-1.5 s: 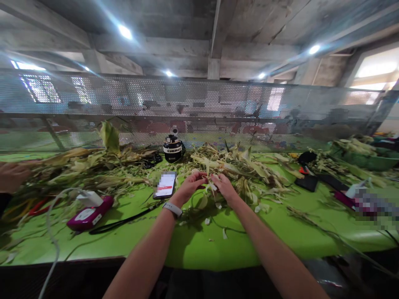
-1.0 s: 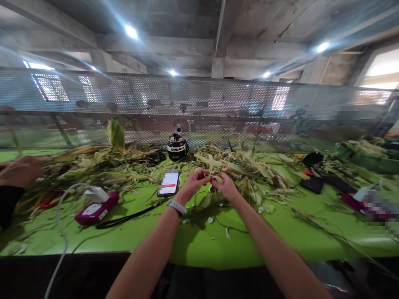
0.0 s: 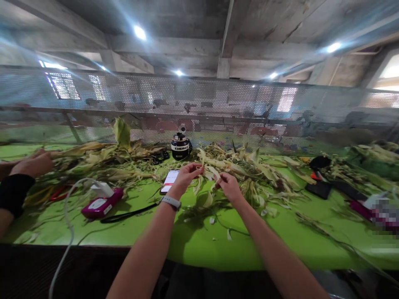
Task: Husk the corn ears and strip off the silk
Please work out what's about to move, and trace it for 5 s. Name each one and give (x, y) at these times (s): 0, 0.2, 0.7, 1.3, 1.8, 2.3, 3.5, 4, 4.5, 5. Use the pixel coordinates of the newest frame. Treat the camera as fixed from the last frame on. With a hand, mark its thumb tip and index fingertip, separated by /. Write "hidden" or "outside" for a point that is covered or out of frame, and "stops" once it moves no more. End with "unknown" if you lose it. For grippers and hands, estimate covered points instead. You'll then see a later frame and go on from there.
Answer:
pale corn husk strips: (207, 172) (207, 173) (206, 175) (210, 177) (212, 178) (216, 178) (214, 179) (214, 182) stops
left hand: (205, 170)/(203, 168) (206, 170)/(203, 169) (206, 169)/(201, 169) (209, 172)/(205, 170) (212, 174)/(210, 173) (217, 179)/(214, 179) (216, 180)/(213, 181) (217, 182)/(210, 179) (218, 182)/(210, 179) (217, 185)/(216, 183)
right hand: (212, 176)/(215, 183) (212, 179)/(213, 184) (203, 184)/(204, 187) (212, 182)/(214, 178) (214, 176)/(213, 178) (220, 175)/(218, 176) (219, 181)/(215, 177) (217, 180)/(219, 188) (214, 181)/(220, 184) (214, 179)/(216, 180)

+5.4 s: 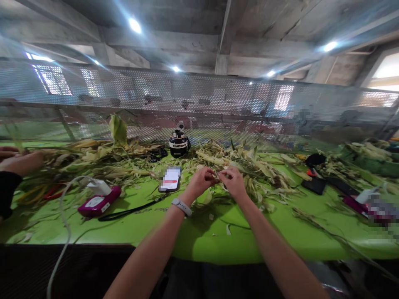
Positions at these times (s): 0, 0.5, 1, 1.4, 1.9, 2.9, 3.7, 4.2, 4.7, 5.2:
pale corn husk strips: (216, 175) (221, 182) (225, 184) (226, 187) (222, 179) (219, 175) (210, 176) (211, 179) (215, 175) (217, 178)
left hand: (221, 182)/(214, 176) (224, 188)/(219, 191) (228, 194)/(225, 195) (230, 192)/(224, 193) (224, 181)/(220, 182) (220, 175)/(219, 178) (216, 170)/(218, 169) (215, 170)/(216, 171) (217, 177)/(216, 178) (222, 183)/(218, 186)
right hand: (219, 174)/(218, 175) (218, 175)/(218, 177) (220, 166)/(220, 169) (217, 165)/(215, 168) (221, 166)/(223, 176) (221, 168)/(222, 179) (212, 178)/(215, 185) (209, 187)/(213, 191) (218, 175)/(218, 176) (213, 173)/(212, 174)

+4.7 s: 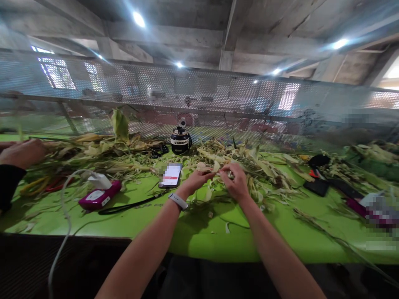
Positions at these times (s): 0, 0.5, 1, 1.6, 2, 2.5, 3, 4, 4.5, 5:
pale corn husk strips: (216, 173) (217, 176) (221, 180) (218, 176) (219, 177) (218, 170) (216, 170) (214, 170) (217, 174) (223, 174)
left hand: (217, 175)/(216, 175) (222, 181)/(218, 185) (227, 185)/(214, 191) (222, 174)/(219, 178) (222, 174)/(218, 180) (218, 167)/(216, 173) (219, 170)/(214, 174) (211, 162)/(212, 169) (219, 169)/(216, 175) (225, 179)/(222, 184)
right hand: (219, 173)/(219, 174) (213, 171)/(212, 171) (214, 169)/(214, 170) (220, 170)/(224, 182) (219, 170)/(223, 179) (232, 160)/(232, 171) (216, 174)/(223, 181) (221, 169)/(226, 178) (223, 167)/(224, 176) (218, 172)/(217, 173)

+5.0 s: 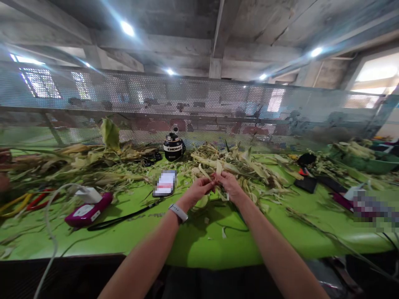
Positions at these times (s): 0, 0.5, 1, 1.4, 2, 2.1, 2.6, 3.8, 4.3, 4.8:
pale corn husk strips: (217, 179) (217, 181) (205, 178) (207, 178) (212, 175) (212, 176) (207, 177) (212, 176) (205, 175) (208, 176)
left hand: (219, 183)/(216, 188) (218, 184)/(216, 187) (206, 170)/(206, 170) (207, 173)/(206, 172) (216, 181)/(213, 181) (216, 182)/(212, 181) (208, 175)/(204, 175) (212, 180)/(209, 176) (204, 174)/(201, 172) (207, 178)/(206, 177)
right hand: (212, 176)/(211, 178) (215, 172)/(214, 175) (205, 181)/(207, 183) (212, 175)/(212, 180) (215, 172)/(215, 176) (215, 173)/(215, 177) (210, 177)/(215, 171) (212, 177)/(215, 180) (210, 179)/(215, 169) (211, 176)/(211, 178)

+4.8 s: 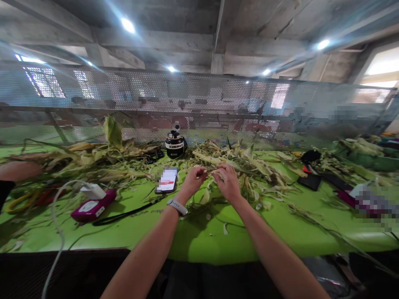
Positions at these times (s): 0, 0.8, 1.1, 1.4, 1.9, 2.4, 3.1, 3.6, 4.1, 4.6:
pale corn husk strips: (209, 174) (213, 174) (211, 172) (211, 173) (210, 176) (211, 178) (211, 178) (210, 176) (210, 182) (209, 188)
right hand: (213, 173)/(212, 175) (217, 170)/(220, 170) (217, 169)/(221, 165) (215, 171)/(215, 170) (210, 174)/(213, 180) (211, 178)/(216, 176) (211, 176)/(217, 176) (211, 176)/(216, 174) (164, 186)/(168, 169) (186, 166)/(185, 160)

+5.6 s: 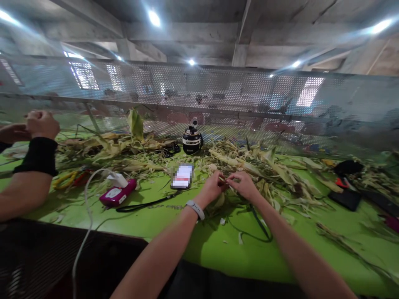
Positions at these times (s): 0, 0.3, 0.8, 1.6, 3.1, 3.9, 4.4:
pale corn husk strips: (225, 181) (227, 181) (236, 183) (232, 178) (222, 174) (229, 181) (236, 187)
left hand: (228, 187)/(225, 180) (230, 186)/(228, 186) (239, 194)/(236, 194) (237, 183)/(227, 189) (227, 171)/(227, 175) (235, 186)/(230, 190) (242, 192)/(231, 199)
right hand: (225, 180)/(226, 183) (226, 178)/(227, 180) (234, 167)/(233, 171) (232, 167)/(236, 179) (220, 182)/(224, 188) (222, 176)/(220, 178) (226, 171)/(225, 176)

